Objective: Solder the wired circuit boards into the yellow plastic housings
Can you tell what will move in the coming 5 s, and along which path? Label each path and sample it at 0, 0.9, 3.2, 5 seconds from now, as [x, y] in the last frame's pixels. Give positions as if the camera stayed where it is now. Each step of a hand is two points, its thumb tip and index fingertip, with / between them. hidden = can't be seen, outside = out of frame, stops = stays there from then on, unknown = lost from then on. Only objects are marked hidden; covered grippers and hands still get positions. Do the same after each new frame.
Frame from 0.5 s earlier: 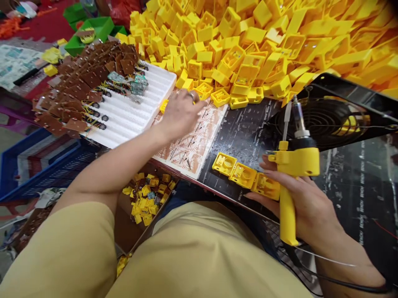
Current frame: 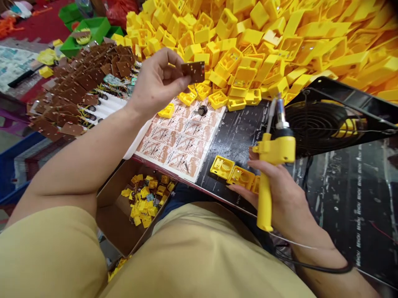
yellow soldering gun: [275, 151] [275, 160] hidden [284, 201]
yellow plastic housing: [257, 185] [260, 188] [273, 190] [273, 190]
wired circuit board: [194, 72] [201, 132] stops
left hand: [196, 85]/[181, 76] [191, 155]/[186, 152] [209, 170]/[205, 174] [212, 162]/[208, 164]

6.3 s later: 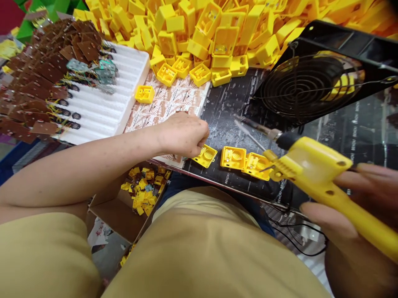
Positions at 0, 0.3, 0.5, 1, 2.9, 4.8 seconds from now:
yellow soldering gun: hidden [304, 147] [286, 140] hidden hidden [277, 193]
yellow plastic housing: [233, 157] [233, 157] [233, 157] hidden [220, 156] [219, 156]
wired circuit board: [182, 113] [182, 113] [182, 113] [172, 100] hidden hidden
left hand: [193, 146]/[194, 151] [195, 145]/[194, 147] [183, 108]/[184, 109] [179, 98]/[183, 94] [206, 152]/[204, 155] [207, 151]/[201, 155]

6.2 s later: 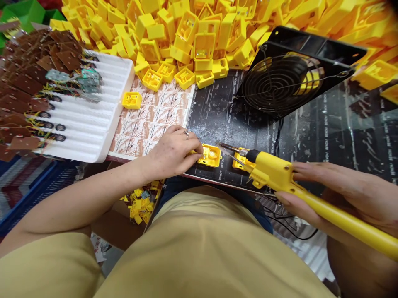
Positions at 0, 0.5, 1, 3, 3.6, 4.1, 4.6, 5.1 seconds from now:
yellow soldering gun: [272, 173] [265, 177] [258, 180] [312, 150] [274, 145] [270, 145] [275, 145] [244, 144]
yellow plastic housing: [210, 156] [209, 156] [209, 158] [138, 195] hidden hidden hidden hidden
yellow plastic housing: [242, 160] [242, 160] [242, 160] [242, 160] [245, 163] [244, 160] [242, 164] [230, 169]
yellow plastic housing: [152, 79] [152, 79] [152, 79] [152, 79] [161, 87] [208, 153] [218, 155] [220, 161]
yellow plastic housing: [131, 100] [131, 100] [131, 100] [131, 100] hidden hidden [181, 141] [195, 139]
left hand: [200, 153]/[197, 156] [196, 153]/[194, 159] [199, 150]/[196, 153] [153, 183]/[165, 167] [168, 95]/[158, 74] [203, 166]/[218, 137] [202, 152]/[202, 119] [206, 154]/[201, 133]

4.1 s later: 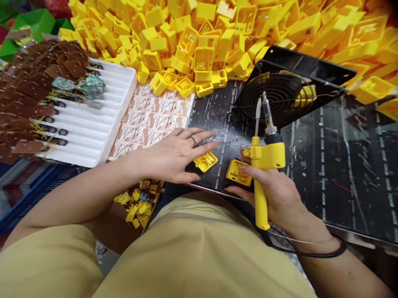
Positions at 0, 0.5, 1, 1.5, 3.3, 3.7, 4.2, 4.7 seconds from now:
yellow soldering gun: [266, 157] [270, 158] [240, 155] [253, 154] hidden [268, 144] [259, 154] [244, 156]
yellow plastic housing: [206, 161] [216, 164] [219, 170] [221, 169] stops
yellow plastic housing: hidden [180, 149] [194, 147] [204, 158] [204, 158] [204, 158] [204, 158] hidden
wired circuit board: hidden hidden hidden hidden [168, 134] [219, 167] [211, 168] [206, 169]
bunch of wired circuit boards: [84, 87] [84, 87] [84, 87] [97, 84] [150, 104] stops
left hand: [201, 174]/[216, 146] [199, 161]/[201, 128] [204, 163]/[200, 141] [113, 85]/[88, 66] [167, 132]/[175, 117] [185, 154]/[207, 153] [202, 162]/[207, 159] [204, 153]/[207, 153]
right hand: [232, 184]/[239, 169] [234, 184]/[241, 169] [221, 177]/[216, 166] [226, 173]/[223, 157] unknown

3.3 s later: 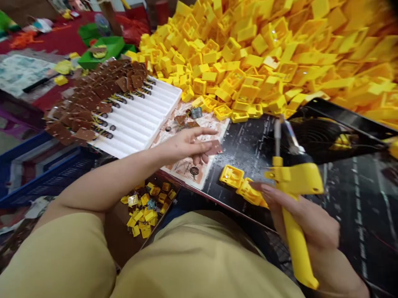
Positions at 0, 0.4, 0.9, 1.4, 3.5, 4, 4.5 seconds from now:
yellow soldering gun: hidden [327, 177] [314, 184] [295, 184] [285, 221] [301, 217] [317, 212]
yellow plastic housing: [232, 175] [232, 175] [232, 175] hidden [230, 184] stops
wired circuit board: [212, 147] [269, 190] [261, 190] [259, 189] hidden hidden hidden
left hand: [218, 146]/[218, 134] [235, 169]/[246, 172] [255, 179]/[250, 178] [264, 172]/[256, 172] [225, 172]/[222, 174] [225, 167]/[226, 170] [226, 173]/[223, 174]

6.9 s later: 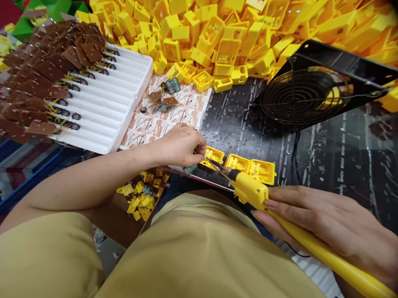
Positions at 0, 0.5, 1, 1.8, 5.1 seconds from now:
yellow soldering gun: [251, 191] [287, 181] [336, 166] [242, 146] [277, 189]
yellow plastic housing: [262, 171] [262, 171] [262, 171] [231, 167] [248, 169]
yellow plastic housing: [237, 164] [237, 164] [237, 164] [216, 158] [222, 160]
bunch of wired circuit boards: [165, 94] [165, 94] [165, 94] [169, 97] [167, 122]
left hand: [200, 156]/[199, 158] [199, 154]/[199, 157] [203, 151]/[207, 142] [178, 72]/[171, 76] [215, 148]/[212, 149]

